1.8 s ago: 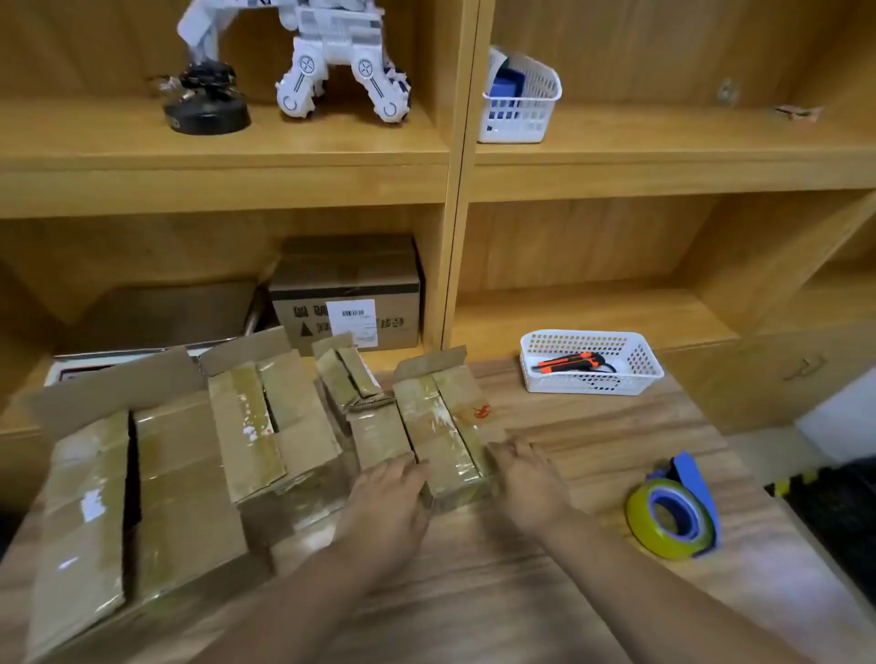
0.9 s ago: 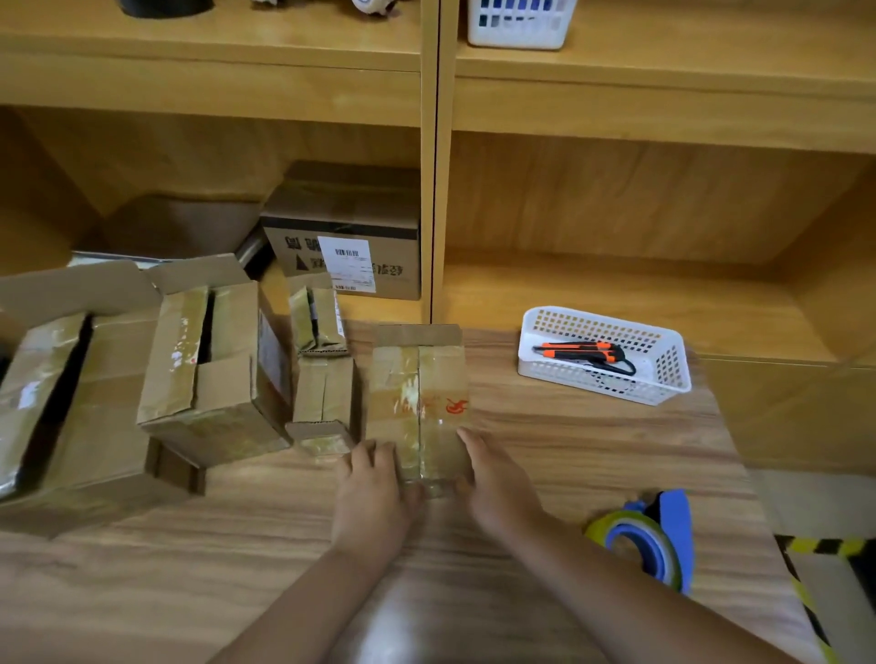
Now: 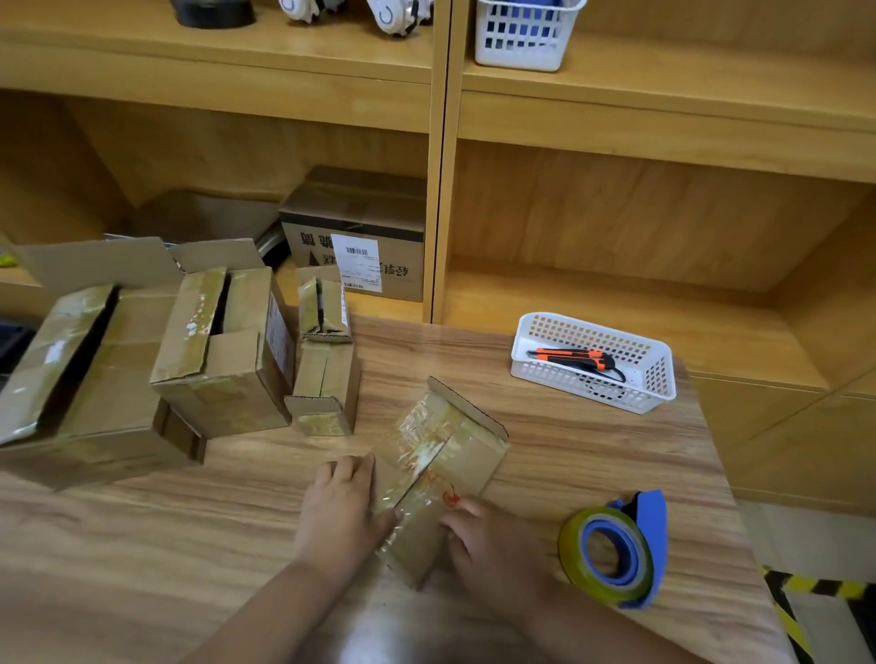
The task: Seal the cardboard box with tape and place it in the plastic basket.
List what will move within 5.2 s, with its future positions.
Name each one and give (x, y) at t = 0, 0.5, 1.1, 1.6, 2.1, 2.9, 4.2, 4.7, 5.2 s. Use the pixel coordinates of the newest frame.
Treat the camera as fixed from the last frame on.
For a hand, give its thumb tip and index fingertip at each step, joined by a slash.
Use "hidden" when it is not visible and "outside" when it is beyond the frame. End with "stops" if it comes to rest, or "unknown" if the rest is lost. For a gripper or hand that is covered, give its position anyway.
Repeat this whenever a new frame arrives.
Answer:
small cardboard box with red logo: (435, 479) (430, 476) (418, 476) (419, 483) (428, 495) (431, 491) (410, 519) stops
left hand: (404, 507)/(370, 446) (382, 475)/(371, 462) (324, 487)/(363, 448) (368, 520)/(371, 452) (366, 533)/(336, 421) (380, 513)/(405, 492) (394, 499)/(375, 463) (401, 493)/(389, 436) (350, 503)/(334, 470)
right hand: (450, 547)/(436, 543) (430, 557)/(407, 510) (452, 561)/(399, 497) (433, 517)/(440, 498) (453, 550)/(469, 456) (459, 487)/(489, 389) (428, 533)/(472, 500) (523, 546)/(553, 513) (600, 559)/(657, 525)

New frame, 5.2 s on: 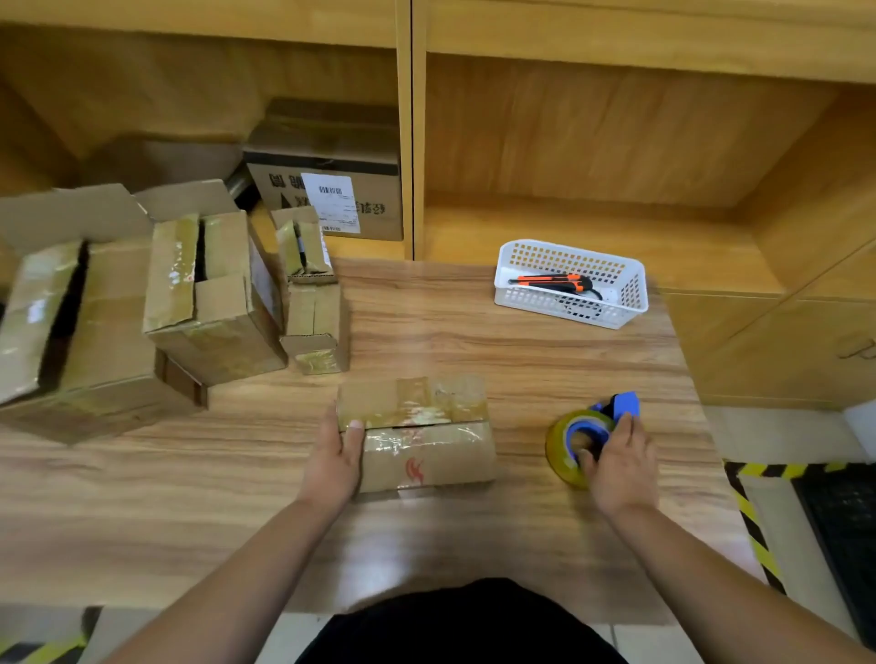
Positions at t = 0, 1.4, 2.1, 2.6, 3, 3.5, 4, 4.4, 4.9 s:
small cardboard box with red logo: (416, 435) (435, 453) stops
blue tape dispenser with tape roll: (591, 438) (482, 424) (481, 423) (462, 424) (453, 427) (412, 431) (393, 430) stops
left hand: (357, 423)/(339, 398) (363, 425)/(369, 397) (416, 409)/(438, 412) (405, 416)/(403, 423) (361, 413)/(364, 421) (327, 414)/(322, 423) (313, 419)/(309, 428) (329, 426)/(326, 441) (328, 440)/(307, 433)
right hand: (582, 450)/(630, 417) (489, 448)/(486, 398) (491, 449)/(485, 392) (461, 455)/(463, 379) (454, 460)/(450, 368) (402, 449)/(399, 366) (381, 446)/(379, 366) (377, 447)/(377, 369) (372, 448)/(372, 370)

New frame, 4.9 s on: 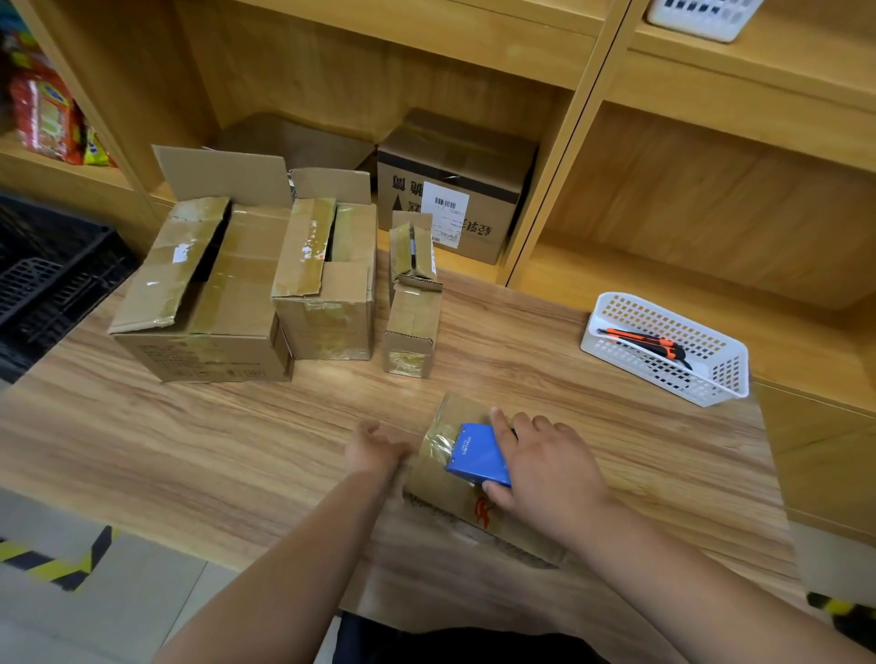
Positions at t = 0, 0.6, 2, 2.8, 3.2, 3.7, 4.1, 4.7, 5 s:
small cardboard box with red logo: (483, 486) (478, 488) (487, 480) (467, 454) (471, 458) (437, 440) (435, 443) (450, 445) (453, 446)
blue tape dispenser with tape roll: (483, 456) (484, 454) (676, 538) (609, 486) (580, 457) (499, 422) (511, 424) (627, 475) (581, 476)
left hand: (409, 445)/(387, 432) (474, 434)/(467, 401) (459, 409)/(459, 379) (414, 396)/(420, 383) (417, 417)/(409, 400) (432, 371)/(424, 334) (429, 373)/(423, 334) (435, 379)/(434, 361) (435, 372)/(434, 370)
right hand: (475, 468)/(488, 390) (477, 468)/(490, 391) (690, 609)/(670, 509) (610, 522)/(608, 448) (586, 499)/(575, 419) (491, 439)/(487, 346) (505, 452)/(503, 354) (619, 514)/(625, 407) (575, 502)/(569, 412)

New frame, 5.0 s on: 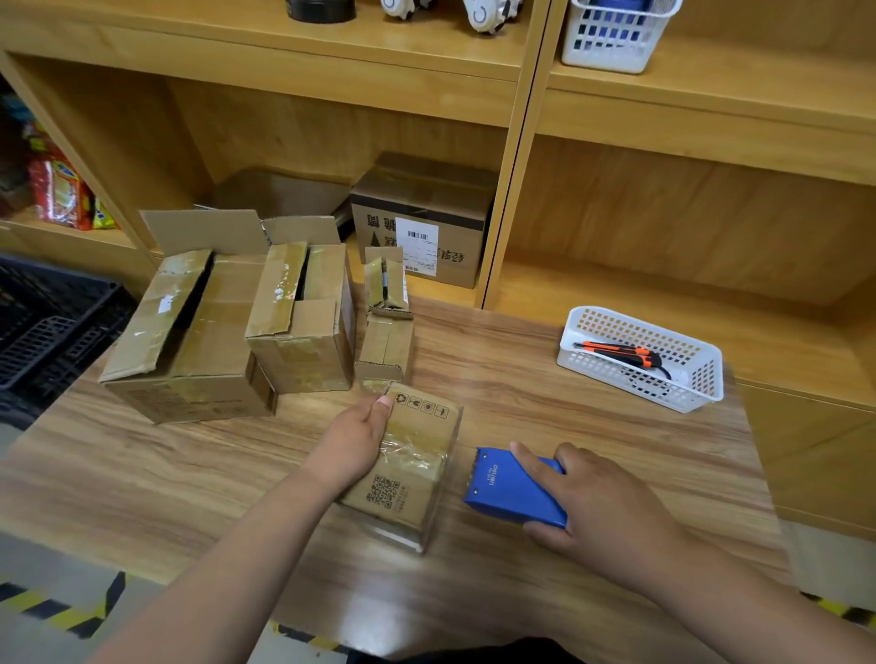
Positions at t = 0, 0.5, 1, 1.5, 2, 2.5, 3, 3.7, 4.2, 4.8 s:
small cardboard box with red logo: (404, 465) (389, 463) (470, 532) (471, 541) (485, 537) (508, 538) (507, 532) (430, 505) (448, 495) (416, 489)
blue tape dispenser with tape roll: (517, 486) (493, 478) (490, 513) (482, 516) (545, 518) (682, 560) (642, 555) (491, 479) (482, 462) (442, 451)
left hand: (386, 396)/(391, 394) (363, 389)/(382, 402) (386, 451)/(406, 456) (431, 477)/(435, 439) (433, 472)/(435, 439) (436, 471)/(438, 439) (430, 472)/(434, 443) (363, 469)/(347, 451) (413, 436)/(414, 405) (414, 502)/(421, 399)
right hand: (514, 511)/(505, 424) (495, 518)/(489, 428) (496, 576)/(496, 496) (494, 586)/(490, 503) (546, 548)/(526, 457) (687, 601)/(666, 503) (649, 613)/(631, 516) (498, 515)/(477, 423) (473, 490)/(457, 407) (437, 469)/(417, 380)

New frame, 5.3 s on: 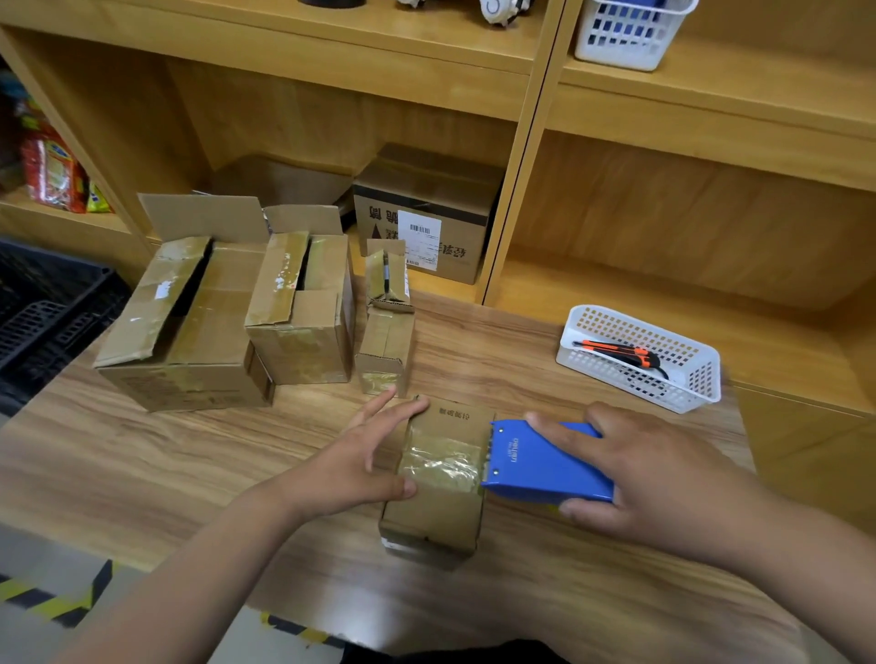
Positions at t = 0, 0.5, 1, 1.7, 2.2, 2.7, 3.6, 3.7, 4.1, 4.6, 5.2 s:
small cardboard box with red logo: (438, 479) (476, 491) (480, 492) (466, 490) (475, 492) (475, 497) (468, 494) (470, 495) (471, 495) (471, 493) (463, 481)
blue tape dispenser with tape roll: (545, 461) (620, 501) (619, 519) (603, 514) (652, 532) (598, 519) (616, 516) (618, 505) (663, 535) (637, 533) (637, 533)
left hand: (419, 490)/(435, 402) (456, 499)/(473, 411) (463, 498)/(481, 410) (518, 466)/(526, 443) (530, 470)/(533, 464) (529, 470)/(524, 475) (516, 447)/(510, 453) (523, 451)/(516, 456) (523, 453)/(533, 464) (520, 429)/(530, 418) (491, 426)/(480, 392)
right hand: (542, 505)/(516, 404) (640, 570)/(600, 453) (628, 571)/(591, 462) (601, 560)/(585, 467) (649, 577)/(631, 474) (607, 587)/(593, 492) (605, 540)/(611, 472) (625, 582)/(626, 496) (566, 517)/(584, 482) (528, 458)/(532, 484) (515, 462)/(523, 436)

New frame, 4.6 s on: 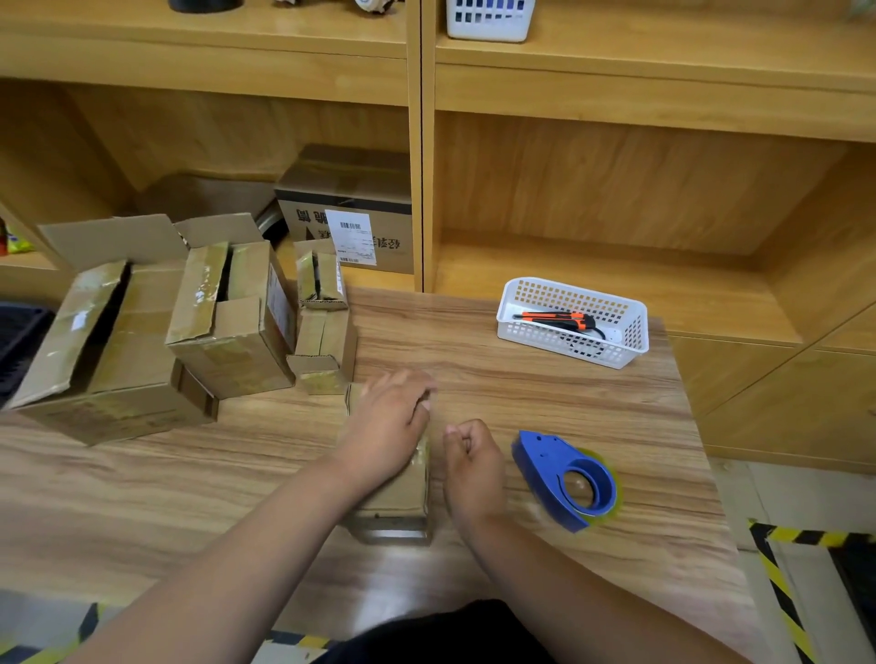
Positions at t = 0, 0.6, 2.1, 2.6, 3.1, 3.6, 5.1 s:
small cardboard box with red logo: (389, 468) (386, 458) (394, 425) (390, 435) (390, 435) (391, 432) (390, 442)
left hand: (430, 400)/(442, 388) (398, 401)/(396, 371) (389, 388)/(356, 335) (394, 425)/(377, 374) (370, 376)/(371, 390) (361, 373)/(375, 383) (359, 379)/(351, 379)
right hand: (447, 427)/(449, 450) (437, 433)/(446, 408) (406, 423)/(445, 400) (388, 438)/(402, 352) (385, 378)/(404, 375) (384, 376)/(409, 377) (392, 380)/(399, 387)

